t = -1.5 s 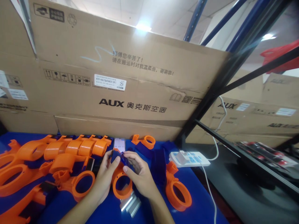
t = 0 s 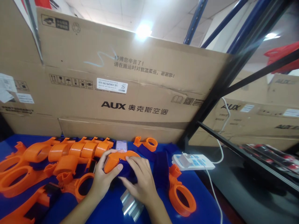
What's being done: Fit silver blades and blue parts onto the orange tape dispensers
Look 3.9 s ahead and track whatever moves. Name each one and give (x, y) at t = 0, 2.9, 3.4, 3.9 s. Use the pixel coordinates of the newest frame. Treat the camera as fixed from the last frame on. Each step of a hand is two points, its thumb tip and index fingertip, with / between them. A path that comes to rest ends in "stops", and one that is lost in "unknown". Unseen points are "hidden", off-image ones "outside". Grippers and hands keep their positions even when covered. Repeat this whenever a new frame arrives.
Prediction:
orange tape dispenser with blue cover: (119, 162) outside stops
orange tape dispenser body: hidden hidden outside (110, 184)
orange tape dispenser body: (11, 159) (11, 159) outside outside
right hand: (122, 175)/(127, 156) (136, 167)/(125, 169) (135, 169)/(125, 172) (138, 160)/(131, 148)

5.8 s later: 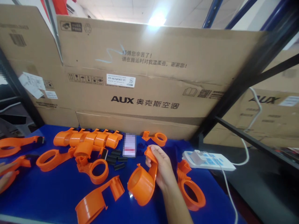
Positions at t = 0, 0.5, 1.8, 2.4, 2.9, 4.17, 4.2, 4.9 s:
orange tape dispenser body: (143, 179) (140, 179) (129, 159) (120, 151) (118, 147) (118, 159) (119, 159) (121, 164)
silver blade: hidden hidden (133, 177) (133, 177) (134, 175) (142, 152) stops
right hand: (151, 146)/(150, 146) (147, 147)/(145, 147) (144, 147)/(144, 141) (137, 172)/(134, 161) (138, 175)/(134, 173) (141, 152)/(143, 154) stops

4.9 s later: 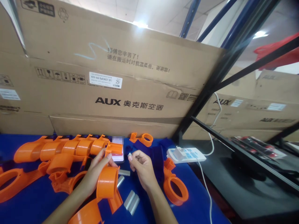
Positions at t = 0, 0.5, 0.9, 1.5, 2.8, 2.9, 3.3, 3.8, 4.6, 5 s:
orange tape dispenser body: (108, 174) (109, 179) (110, 184) (113, 185) (93, 165) (95, 167) (98, 171) (112, 179) (110, 189) (103, 182)
silver blade: (130, 158) (133, 153) (132, 153) (129, 151) (98, 135) (100, 136) (104, 139) (116, 147) (115, 152) (105, 147)
small black plastic strip: hidden hidden hidden hidden hidden hidden (114, 174) (125, 155) (115, 157) (106, 150)
left hand: (112, 153)/(112, 161) (112, 154)/(115, 157) (115, 157)/(116, 154) (115, 157)/(116, 153) (93, 142)/(95, 153) (96, 143)/(97, 155) (102, 146)/(100, 153) (114, 156)/(115, 148) (117, 157)/(117, 156) (106, 148)/(109, 159)
right hand: (129, 156)/(133, 159) (132, 154)/(134, 150) (132, 154)/(133, 152) (130, 154)/(136, 143) (125, 170)/(123, 166) (122, 173)/(120, 168) (112, 178)/(111, 173) (128, 159)/(128, 152) (123, 167)/(119, 153) (133, 157)/(130, 149)

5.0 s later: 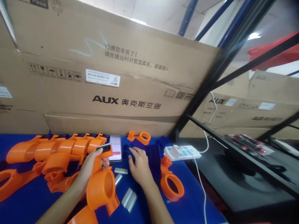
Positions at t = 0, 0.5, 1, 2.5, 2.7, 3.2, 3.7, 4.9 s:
orange tape dispenser body: (101, 180) (103, 181) (104, 183) (107, 188) (108, 189) (109, 189) (111, 189) (113, 187)
silver blade: (103, 146) (105, 146) (107, 147) (112, 152) stops
small black plastic strip: (104, 149) (106, 150) (108, 150) (113, 156) (113, 156) (112, 155) (114, 157) (111, 157)
small blue side cap: hidden hidden (127, 156) (123, 158) (122, 156) (123, 158) (125, 159) (119, 160)
left hand: (104, 147)/(107, 158) (105, 148)/(107, 158) (107, 149)/(108, 158) (113, 155)/(114, 157) (114, 156)/(115, 159) (113, 155)/(114, 156) (115, 156)/(115, 160) (116, 159)/(117, 153)
right hand: (131, 155)/(128, 147) (129, 162)/(127, 155) (129, 150)/(126, 146) (121, 161)/(119, 152) (121, 159)/(119, 149) (120, 163)/(115, 160) (123, 159)/(123, 167) (120, 165)/(121, 145)

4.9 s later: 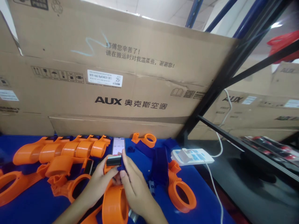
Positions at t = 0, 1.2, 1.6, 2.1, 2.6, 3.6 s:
orange tape dispenser body: (115, 196) (112, 201) (111, 201) (101, 177) (104, 185) (118, 165)
silver blade: (114, 157) hidden hidden hidden hidden (101, 136)
small black plastic strip: (114, 162) hidden hidden hidden hidden (103, 140)
small blue side cap: (122, 166) (125, 168) (123, 168) (111, 157) (102, 149) hidden
left hand: (119, 164)/(120, 157) (121, 169)/(123, 157) (121, 167)/(124, 158) (99, 148)/(105, 151) (104, 149)/(112, 149) (98, 147)/(104, 140)
right hand: (123, 171)/(124, 149) (129, 166)/(129, 153) (127, 166)/(128, 158) (144, 153)/(142, 151) (131, 173)/(130, 169) (125, 180)/(127, 154)

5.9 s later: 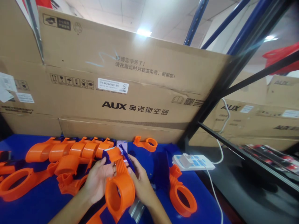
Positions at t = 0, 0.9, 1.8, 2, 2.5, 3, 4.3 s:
orange tape dispenser body: (120, 185) (121, 174) (121, 173) (121, 173) (121, 173) (121, 173) (114, 159)
large blue plastic cover: (128, 159) (127, 161) (127, 160) (127, 161) (129, 160) (126, 161) (127, 168)
left hand: (110, 155)/(122, 153) (112, 158)/(108, 146) (113, 157)/(110, 150) (113, 158)/(110, 150) (114, 157)/(111, 149) (112, 158)/(109, 148) (115, 166)/(111, 146)
right hand: (130, 165)/(126, 154) (129, 170)/(128, 158) (128, 170)/(126, 162) (128, 170)/(128, 162) (130, 169)/(128, 163) (127, 170)/(125, 162) (126, 178)/(133, 157)

